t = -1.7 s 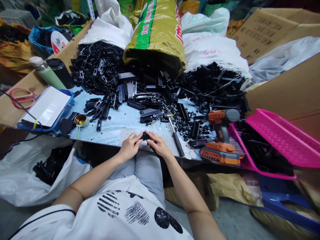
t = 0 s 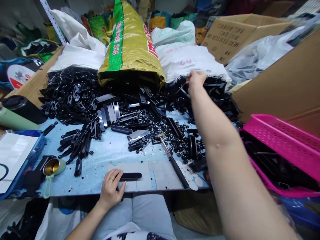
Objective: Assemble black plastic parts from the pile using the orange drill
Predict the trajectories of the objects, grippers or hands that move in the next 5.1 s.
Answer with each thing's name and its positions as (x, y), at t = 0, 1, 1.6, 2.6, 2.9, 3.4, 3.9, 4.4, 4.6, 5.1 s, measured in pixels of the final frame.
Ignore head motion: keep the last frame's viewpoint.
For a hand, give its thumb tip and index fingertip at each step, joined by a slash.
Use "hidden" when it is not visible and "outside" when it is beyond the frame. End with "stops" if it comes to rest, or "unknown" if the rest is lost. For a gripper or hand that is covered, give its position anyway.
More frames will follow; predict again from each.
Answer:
black plastic ribbed base: (129, 177) (126, 178) (125, 188) (121, 184) (130, 179) stops
black plastic strip: hidden hidden (140, 177) (143, 189) (148, 184) (151, 188) stops
left hand: (123, 182)/(125, 171) (122, 182)/(124, 172) (127, 177)/(130, 174) (141, 195)/(134, 179) (138, 156)/(140, 150) (135, 144)/(137, 143) (114, 162)/(117, 158) (116, 178)/(119, 172) (115, 179)/(120, 173) (113, 179)/(118, 173)

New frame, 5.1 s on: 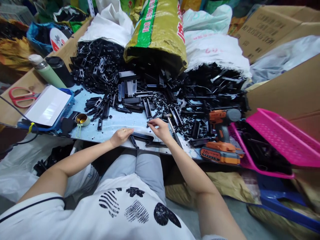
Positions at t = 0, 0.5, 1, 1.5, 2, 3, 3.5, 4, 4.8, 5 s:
black plastic ribbed base: (142, 137) (142, 137) (144, 138) (135, 136) (136, 137) (142, 141) (144, 149) (144, 150) (132, 113) (132, 113)
black plastic strip: (158, 145) (158, 145) (160, 143) (164, 145) (164, 145) (161, 145) (153, 153) hidden hidden hidden
black plastic ribbed base: hidden hidden hidden hidden hidden hidden hidden hidden (149, 115) (145, 122)
left hand: (130, 134)/(134, 131) (133, 135)/(137, 131) (152, 149)/(151, 138) (136, 141)/(134, 143) (137, 141)/(134, 141) (143, 135)/(135, 137) (140, 146)/(134, 146) (142, 151)/(143, 139) (109, 94)/(105, 93) (108, 92)/(105, 90)
right hand: (149, 124)/(148, 124) (157, 137)/(155, 138) (155, 147)/(152, 138) (134, 138)/(130, 130) (138, 141)/(137, 132) (143, 147)/(148, 136) (156, 153)/(160, 151) (138, 131)/(134, 123) (147, 121)/(144, 117) (141, 127)/(143, 124)

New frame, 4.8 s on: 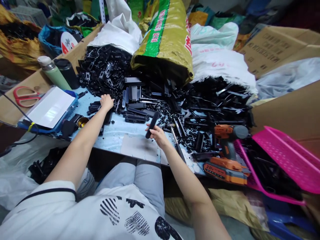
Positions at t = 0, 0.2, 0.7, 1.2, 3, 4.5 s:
black plastic ribbed base: (153, 124) (148, 131) (142, 147) (141, 146) (137, 146) (134, 147)
black plastic slotted piece: hidden hidden (113, 111) (117, 129) hidden hidden
black plastic strip: hidden hidden hidden hidden (190, 124) (150, 155)
left hand: (113, 99)/(109, 97) (113, 97)/(110, 95) (115, 113)/(112, 109) (119, 130)/(119, 126) (142, 150)/(145, 144) (148, 158)/(147, 148)
right hand: (150, 130)/(147, 125) (144, 136)/(146, 132) (116, 141)/(116, 141) (150, 139)/(154, 128) (183, 128)/(186, 123) (154, 157)/(155, 154)

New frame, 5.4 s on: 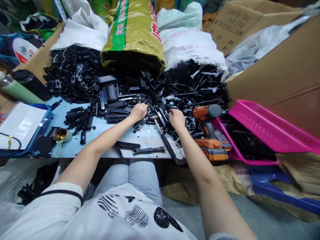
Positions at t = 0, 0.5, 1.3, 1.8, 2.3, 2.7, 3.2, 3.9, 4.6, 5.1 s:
black plastic ribbed base: (128, 145) (128, 145) (127, 146) (130, 150) (133, 188) (117, 128) (115, 127) stops
black plastic strip: (149, 151) (149, 151) (148, 151) (142, 153) hidden hidden hidden hidden hidden hidden
black plastic ribbed base: hidden hidden hidden hidden hidden hidden (130, 93) (130, 147) (131, 140) (131, 143)
black plastic slotted piece: hidden hidden hidden hidden hidden hidden hidden (107, 133) (125, 142) hidden
left hand: (145, 110)/(147, 109) (113, 140)/(114, 137) (115, 147)/(118, 143) (131, 151)/(127, 147) (109, 192)/(132, 171) (120, 134)/(122, 128) (84, 108)/(83, 106) (111, 132)/(110, 135) (125, 145)/(127, 137) (123, 141)/(128, 135)
right hand: (169, 115)/(168, 112) (165, 114)/(165, 111) (138, 149)/(135, 147) (141, 156)/(150, 151) (118, 162)/(114, 153) (134, 105)/(133, 102) (133, 96)/(133, 92) (131, 157)/(125, 156) (131, 146)/(128, 134) (129, 146)/(131, 132)

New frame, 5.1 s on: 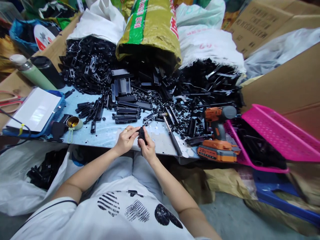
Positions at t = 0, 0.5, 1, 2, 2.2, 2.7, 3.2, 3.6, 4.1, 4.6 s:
black plastic ribbed base: (142, 136) (137, 142) (135, 138) (134, 138) (133, 138) (129, 139) (128, 139) (138, 138) stops
black plastic strip: hidden hidden hidden (149, 146) (147, 148) (146, 147) (144, 143) (151, 146) (158, 145) (158, 145)
left hand: (137, 132)/(141, 127) (134, 140)/(142, 137) (133, 139)/(136, 132) (140, 139)/(143, 136) (145, 143)/(144, 137) (145, 152)/(143, 137) (144, 149)/(141, 139) (155, 109)/(158, 109) (150, 108)/(149, 107) (127, 131)/(125, 131)
right hand: (140, 138)/(142, 125) (174, 118)/(176, 112) (194, 96)/(194, 98) (152, 150)/(153, 146) (149, 150)/(152, 146) (148, 150)/(151, 147) (148, 146)/(151, 142) (154, 146)/(156, 142) (163, 103)/(163, 103) (162, 105)/(162, 103)

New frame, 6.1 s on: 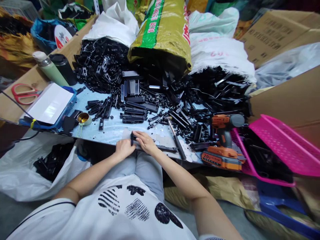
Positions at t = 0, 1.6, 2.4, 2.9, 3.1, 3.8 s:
black plastic ribbed base: (138, 137) (151, 177) (131, 128) stops
black plastic ribbed base: hidden hidden (139, 96) (149, 134) (155, 141) (154, 135)
black plastic slotted piece: hidden hidden hidden hidden (107, 89) (148, 135)
left hand: (136, 144)/(132, 145) (134, 179)/(149, 164) (112, 97)/(111, 95) unknown
right hand: (137, 138)/(132, 132) (157, 156)/(138, 144) (144, 101)/(144, 96) (155, 137)/(152, 129) (162, 138)/(160, 133) (153, 139)/(151, 128)

